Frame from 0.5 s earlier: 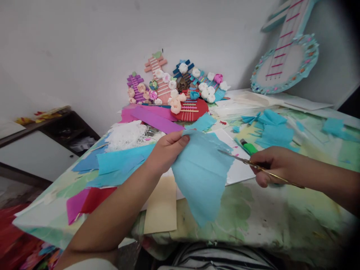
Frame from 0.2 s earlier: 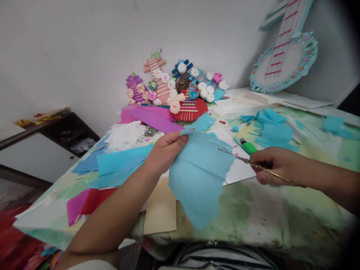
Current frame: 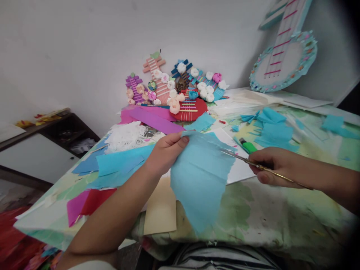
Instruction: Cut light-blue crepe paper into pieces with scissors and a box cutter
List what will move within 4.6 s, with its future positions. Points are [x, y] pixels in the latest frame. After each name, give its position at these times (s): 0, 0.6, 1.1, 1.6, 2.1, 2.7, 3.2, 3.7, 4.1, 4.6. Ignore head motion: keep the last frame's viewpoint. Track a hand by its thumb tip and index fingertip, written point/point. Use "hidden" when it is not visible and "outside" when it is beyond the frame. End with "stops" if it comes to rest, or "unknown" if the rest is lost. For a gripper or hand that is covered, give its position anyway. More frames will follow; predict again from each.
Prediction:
light-blue crepe paper sheet: [202, 178] [205, 177] [204, 177] [204, 179] [207, 179] [209, 178] stops
gold-handled scissors: [253, 164] [247, 164] [244, 163] [244, 162] [246, 163] [244, 164] stops
left hand: [189, 137]/[195, 136] [192, 140]/[196, 144] [194, 141]/[200, 140] [193, 140]/[200, 137] [197, 140]/[202, 135] [202, 145]/[208, 139] [204, 145]/[208, 140] [208, 146]/[213, 142] [208, 146]/[214, 145] [214, 149]/[222, 143]
right hand: [251, 179]/[264, 175] [246, 180]/[260, 175] [243, 181]/[258, 176] [244, 179]/[259, 175] [246, 181]/[259, 176] [244, 182]/[259, 177] [244, 180]/[256, 178] [244, 181]/[255, 179] [244, 181]/[254, 176] [243, 182]/[253, 177]

